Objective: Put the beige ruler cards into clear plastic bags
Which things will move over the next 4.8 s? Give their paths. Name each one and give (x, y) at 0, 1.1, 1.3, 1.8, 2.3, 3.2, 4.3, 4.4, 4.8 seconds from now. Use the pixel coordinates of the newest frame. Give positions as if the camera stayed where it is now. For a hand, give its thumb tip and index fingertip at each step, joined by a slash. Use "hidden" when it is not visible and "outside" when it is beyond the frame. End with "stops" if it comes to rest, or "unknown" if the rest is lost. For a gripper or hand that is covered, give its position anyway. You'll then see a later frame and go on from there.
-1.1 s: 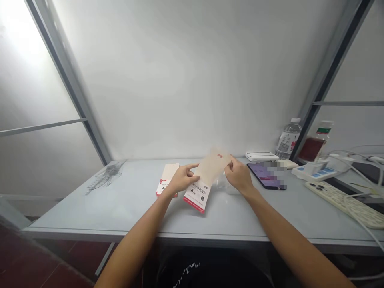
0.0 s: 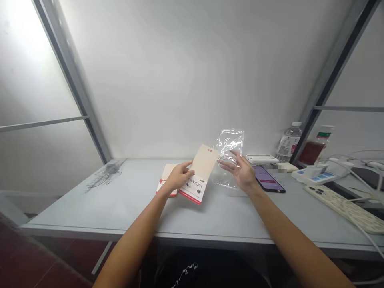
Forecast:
beige ruler card with red edge: (199, 174) (198, 166) (198, 166) (196, 162) (203, 167) (204, 175) (206, 174) (207, 171) (208, 171)
clear plastic snap bag: (229, 158) (212, 171) (212, 172) (212, 173) (212, 174) (208, 173) stops
left hand: (195, 171)/(195, 161) (191, 164)/(191, 156) (191, 164)/(192, 156) (189, 162)/(188, 153) (197, 166)/(196, 158) (203, 174)/(204, 177) (200, 169)/(201, 173) (196, 164)/(202, 169) (201, 169)/(203, 172)
right hand: (238, 154)/(230, 151) (220, 163)/(209, 166) (215, 167)/(207, 168) (211, 174)/(204, 173) (207, 178)/(200, 178) (207, 182)/(200, 181) (209, 176)/(204, 175) stops

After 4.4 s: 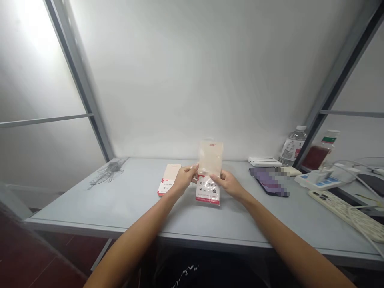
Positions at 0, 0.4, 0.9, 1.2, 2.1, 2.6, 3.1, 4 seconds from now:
beige ruler card with red edge: (209, 172) (210, 172) (207, 175) (207, 176) (208, 176) (206, 176) (202, 184) (205, 186)
clear plastic snap bag: (209, 172) (210, 172) (207, 175) (207, 175) (208, 176) (206, 176) (202, 184) (205, 186)
left hand: (199, 165)/(204, 170) (203, 170)/(205, 173) (204, 172)/(202, 178) (204, 173)/(202, 179) (203, 170)/(204, 178) (201, 169)/(200, 178) (198, 175)/(192, 169) (176, 181)/(167, 176)
right hand: (212, 175)/(208, 174) (212, 175)/(208, 175) (210, 180)/(206, 177) (209, 181)/(206, 178) (210, 180)/(206, 177) (208, 179)/(206, 179) (211, 180)/(211, 174) (229, 184)/(241, 184)

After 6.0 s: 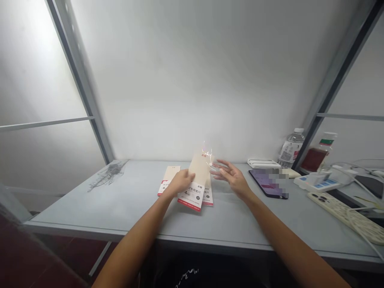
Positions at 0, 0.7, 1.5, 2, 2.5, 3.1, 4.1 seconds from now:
beige ruler card with red edge: (196, 181) (194, 169) (194, 170) (198, 172) (202, 175) (204, 178) (207, 182)
clear plastic snap bag: (213, 166) (214, 171) (213, 174) (215, 177) (217, 179) (213, 179) (206, 180)
left hand: (195, 174)/(192, 180) (192, 165)/(191, 169) (190, 163)/(190, 168) (194, 166)/(197, 170) (198, 168)/(201, 173) (202, 174)/(203, 179) (203, 176)/(195, 180)
right hand: (222, 169)/(218, 160) (217, 173)/(210, 168) (214, 178)/(205, 173) (210, 181)/(202, 177) (214, 173)/(210, 183) (212, 176)/(208, 179) (209, 181)/(204, 182)

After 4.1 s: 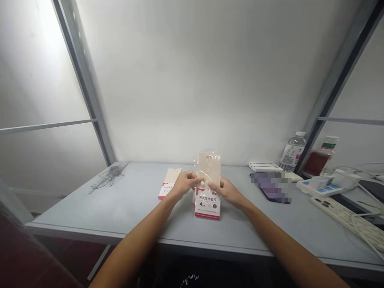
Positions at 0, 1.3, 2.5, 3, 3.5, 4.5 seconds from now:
beige ruler card with red edge: (208, 185) (208, 186) (205, 193) stops
beige ruler card with red edge: (170, 183) (170, 183) (175, 182) (192, 173) (199, 183) (201, 183)
clear plastic snap bag: (208, 183) (208, 185) (205, 193) stops
clear plastic snap bag: hidden hidden (236, 188) (226, 181) (219, 177) (229, 175)
left hand: (205, 179)/(196, 182) (205, 177)/(203, 185) (180, 185)/(170, 180) (191, 171)/(190, 169) (197, 179)/(198, 178) (201, 180)/(201, 178)
right hand: (210, 184)/(205, 185) (210, 184)/(206, 185) (228, 188)/(238, 187) (228, 171)/(231, 174) (220, 178)/(224, 181) (233, 173)/(232, 158)

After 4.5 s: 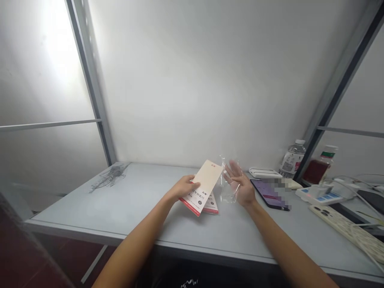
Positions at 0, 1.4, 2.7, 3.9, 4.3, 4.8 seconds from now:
beige ruler card with red edge: (202, 186) (204, 177) (198, 172) (201, 179) (202, 177) (203, 182)
clear plastic snap bag: (230, 179) (214, 182) (214, 173) (213, 181) (212, 177) (209, 181)
left hand: (202, 184)/(202, 182) (200, 176)/(201, 172) (195, 170)/(196, 168) (203, 180)/(203, 175) (200, 175)/(204, 179) (203, 179)/(203, 180)
right hand: (234, 178)/(233, 163) (219, 178)/(213, 171) (220, 177)/(210, 172) (213, 183)/(206, 181) stops

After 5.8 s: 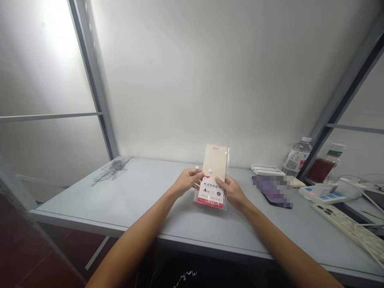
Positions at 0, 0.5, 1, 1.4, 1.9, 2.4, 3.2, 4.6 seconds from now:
beige ruler card with red edge: (213, 176) (213, 177) (213, 178) (211, 179) (209, 181) (208, 179) (208, 187) (206, 189)
clear plastic snap bag: (214, 177) (213, 176) (213, 177) (211, 178) (209, 180) (208, 179) (208, 187) (206, 189)
left hand: (205, 175)/(207, 178) (205, 175)/(204, 180) (204, 173)/(209, 183) (206, 176)/(206, 182) (205, 176)/(204, 183) (204, 174)/(203, 181) (206, 184)/(202, 186) (200, 187)/(192, 192)
right hand: (217, 178)/(211, 176) (214, 180)/(209, 181) (214, 182)/(210, 186) (212, 185)/(206, 188) (209, 188)/(203, 190) (212, 180)/(208, 181) (214, 188)/(215, 184) (217, 187)/(219, 194)

